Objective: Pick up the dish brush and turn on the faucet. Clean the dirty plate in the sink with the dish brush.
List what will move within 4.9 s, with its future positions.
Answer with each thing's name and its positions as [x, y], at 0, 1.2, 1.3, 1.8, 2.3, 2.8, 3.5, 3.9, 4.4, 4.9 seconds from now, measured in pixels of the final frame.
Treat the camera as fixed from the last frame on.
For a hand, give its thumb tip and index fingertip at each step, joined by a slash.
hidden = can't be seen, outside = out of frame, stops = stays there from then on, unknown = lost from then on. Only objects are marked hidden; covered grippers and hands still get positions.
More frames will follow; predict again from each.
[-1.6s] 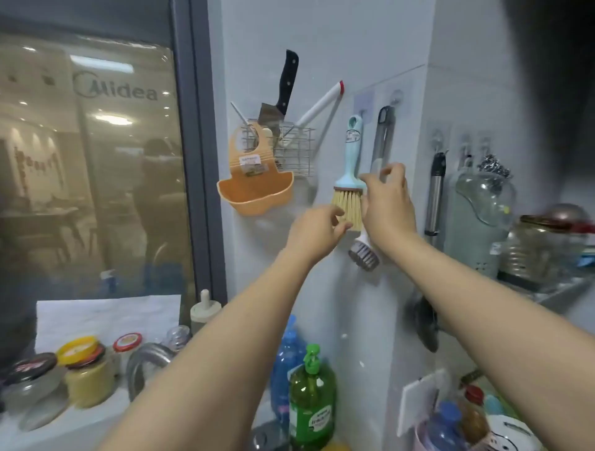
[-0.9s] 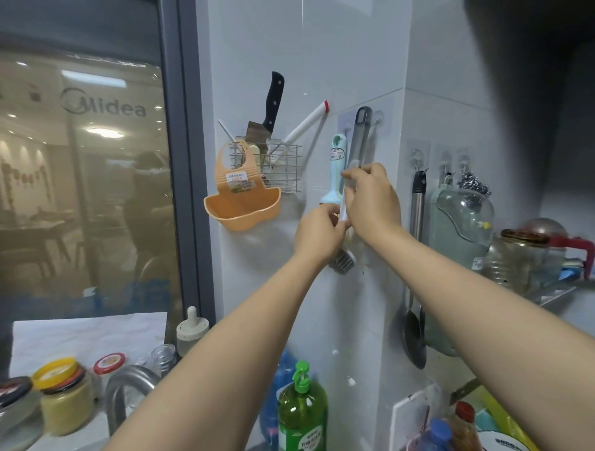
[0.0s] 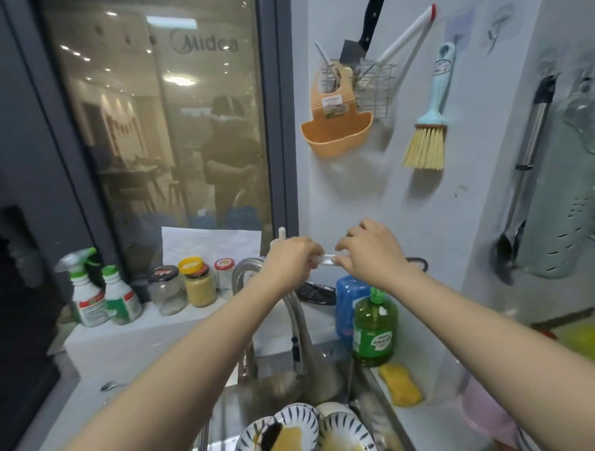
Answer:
white dish brush with metal handle: [351, 261] outside outside outside [324, 450] outside [333, 448] [365, 443] [412, 379] [397, 350]
metal faucet lever: hidden [250, 367] [250, 367] [242, 370] stops
left hand: [313, 254]/[323, 250] [357, 429]/[361, 423] [342, 437]/[346, 425] [250, 384]/[247, 375] [232, 362]/[240, 365] [230, 369]/[239, 373] [237, 362]/[241, 364] [295, 389]/[288, 396] [365, 325]/[369, 309] [361, 290]/[379, 276]
right hand: [329, 253]/[333, 243] [372, 433]/outside [365, 443]/outside [331, 434]/outside [324, 435]/outside [327, 437]/outside [335, 432]/outside [367, 431]/[360, 448] [413, 366]/[405, 362] [396, 332]/[388, 330]

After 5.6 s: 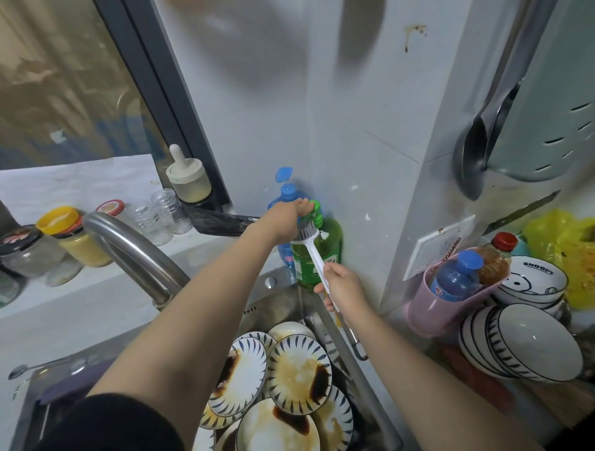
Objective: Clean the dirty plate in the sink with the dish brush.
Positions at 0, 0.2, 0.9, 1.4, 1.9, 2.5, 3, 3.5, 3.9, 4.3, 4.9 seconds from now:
white dish brush with metal handle: [329, 285] [329, 286] [344, 344] [292, 416] [276, 404] [269, 397] [254, 421] [260, 430] [250, 435] [239, 418] [249, 438]
white plate with blue-striped rim: [238, 376] [238, 376] [238, 376] [236, 374] [242, 372] [233, 379] [214, 405] [219, 424] [191, 417] [206, 426] [191, 427]
left hand: [285, 220]/[312, 195] [288, 225]/[313, 199] [279, 310]/[280, 281] [211, 399]/[212, 395] [238, 401]/[233, 409] [218, 415]/[225, 416] [171, 450]/[175, 428] [156, 422]/[172, 419] [121, 424]/[152, 420] [133, 431]/[167, 424] [117, 429]/[152, 415]
right hand: [326, 267]/[321, 261] [326, 269]/[321, 261] [339, 328]/[332, 323] [288, 403]/[280, 392] [274, 396]/[273, 384] [266, 390]/[258, 381] [246, 421]/[240, 416] [254, 429]/[248, 425] [240, 434]/[232, 433] [230, 424]/[224, 414] [242, 435]/[225, 421]

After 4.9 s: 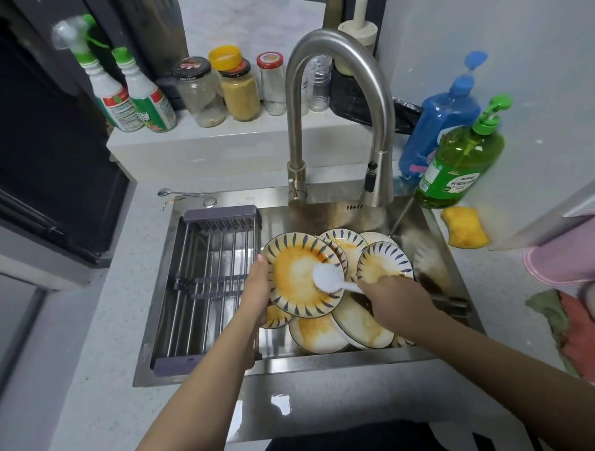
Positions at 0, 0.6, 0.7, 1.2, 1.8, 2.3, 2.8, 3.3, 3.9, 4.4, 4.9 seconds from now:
white dish brush with metal handle: [377, 292] [369, 311] [392, 298] [368, 290] [402, 295] [355, 283] [370, 298] [354, 289] [383, 303] [372, 305] [393, 276]
white plate with blue-striped rim: [302, 275] [307, 272] [306, 280] [319, 279] [314, 282] [324, 286] [316, 287] [318, 286] [310, 276] [322, 275] [307, 271]
left hand: [262, 250]/[278, 254] [263, 252]/[278, 256] [265, 253]/[279, 257] [275, 252]/[292, 263] [272, 259]/[288, 263] [283, 263]/[304, 274] [278, 255]/[288, 264] [279, 258]/[286, 264] [268, 259]/[284, 261] [276, 259]/[293, 263] [260, 260]/[284, 262]
right hand: [374, 287]/[353, 274] [365, 305]/[341, 286] [378, 292]/[359, 275] [365, 289]/[342, 271] [387, 290]/[368, 277] [357, 284]/[337, 261] [361, 295]/[347, 291] [354, 285]/[336, 273] [372, 293]/[360, 291] [367, 299]/[349, 293] [391, 272]/[382, 266]

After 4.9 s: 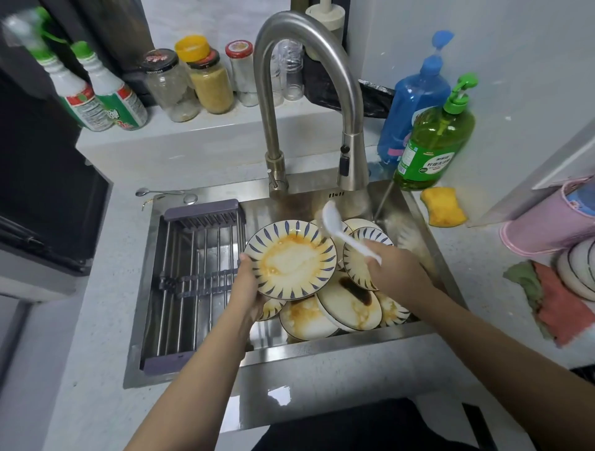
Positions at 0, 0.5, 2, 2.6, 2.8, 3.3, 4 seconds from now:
white dish brush with metal handle: [374, 258] [371, 275] [352, 268] [356, 259] [361, 260] [360, 262] [386, 282]
white plate with blue-striped rim: [290, 259] [316, 271] [299, 269] [293, 277] [294, 277] [296, 266] [301, 282]
left hand: [243, 253]/[268, 253] [280, 258]/[292, 267] [306, 275]/[304, 260] [304, 285]/[298, 273] [304, 286]/[298, 275] [290, 262]/[297, 257] [290, 268]/[297, 267]
right hand: [371, 254]/[363, 249] [354, 276]/[353, 272] [351, 283]/[332, 260] [348, 266]/[328, 243] [352, 273]/[334, 253] [348, 273]/[328, 252] [365, 271]/[346, 258]

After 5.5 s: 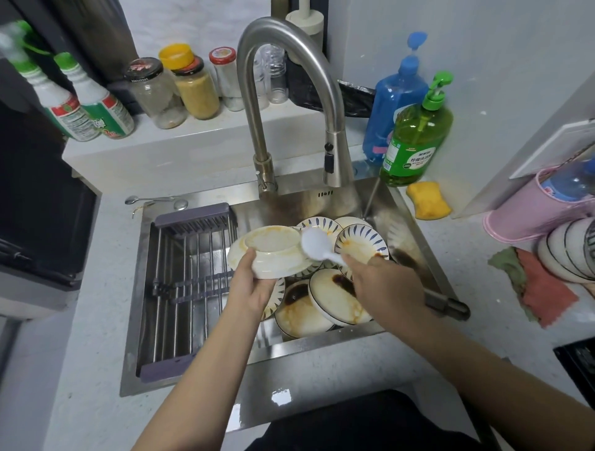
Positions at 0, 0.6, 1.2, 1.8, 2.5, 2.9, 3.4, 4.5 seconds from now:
white dish brush with metal handle: [370, 274] [351, 275] [374, 279] [382, 277] [357, 247] [380, 240] [385, 239] [355, 278]
white plate with blue-striped rim: [273, 251] [276, 254] [275, 252] [279, 265] [297, 275] [294, 268] [278, 256] [281, 240]
left hand: [262, 247]/[267, 244] [272, 247]/[281, 246] [258, 250]/[266, 246] [269, 261]/[274, 257] [294, 289]/[297, 279] [286, 283]/[290, 268] [259, 258]/[269, 251] [269, 233]/[278, 235]
right hand: [352, 271]/[338, 246] [342, 305]/[325, 279] [359, 263]/[343, 245] [365, 265]/[350, 251] [343, 237]/[325, 232] [363, 229]/[346, 228] [365, 227]/[343, 226] [349, 298]/[331, 275]

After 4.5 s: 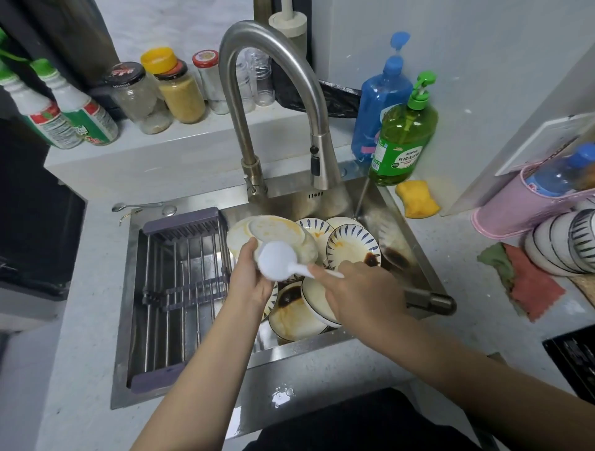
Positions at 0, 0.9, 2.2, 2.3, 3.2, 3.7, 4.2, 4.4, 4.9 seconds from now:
white dish brush with metal handle: [346, 280] [480, 259] [473, 264] [458, 260] [386, 263] [385, 249] [367, 260] [356, 269] [332, 274]
white plate with blue-striped rim: [271, 244] [387, 242] [450, 250] stops
small white plate with blue-striped rim: [353, 251] [353, 251] [353, 251] [353, 251] [354, 251] [343, 244] [315, 261] [300, 268] [289, 268]
left hand: [259, 238]/[267, 239] [384, 262]/[379, 265] [426, 274]/[431, 250] [410, 262]/[405, 244] [333, 255]/[329, 255] [316, 256]/[319, 254] [287, 272]/[293, 274] [268, 267]/[275, 272] [251, 253]/[259, 259]
right hand: [340, 301]/[322, 278] [481, 252]/[469, 235] [467, 255]/[456, 244] [451, 252]/[442, 241] [385, 256]/[377, 248] [384, 242]/[376, 232] [363, 253]/[355, 244] [352, 263]/[342, 254] [330, 272]/[313, 264]

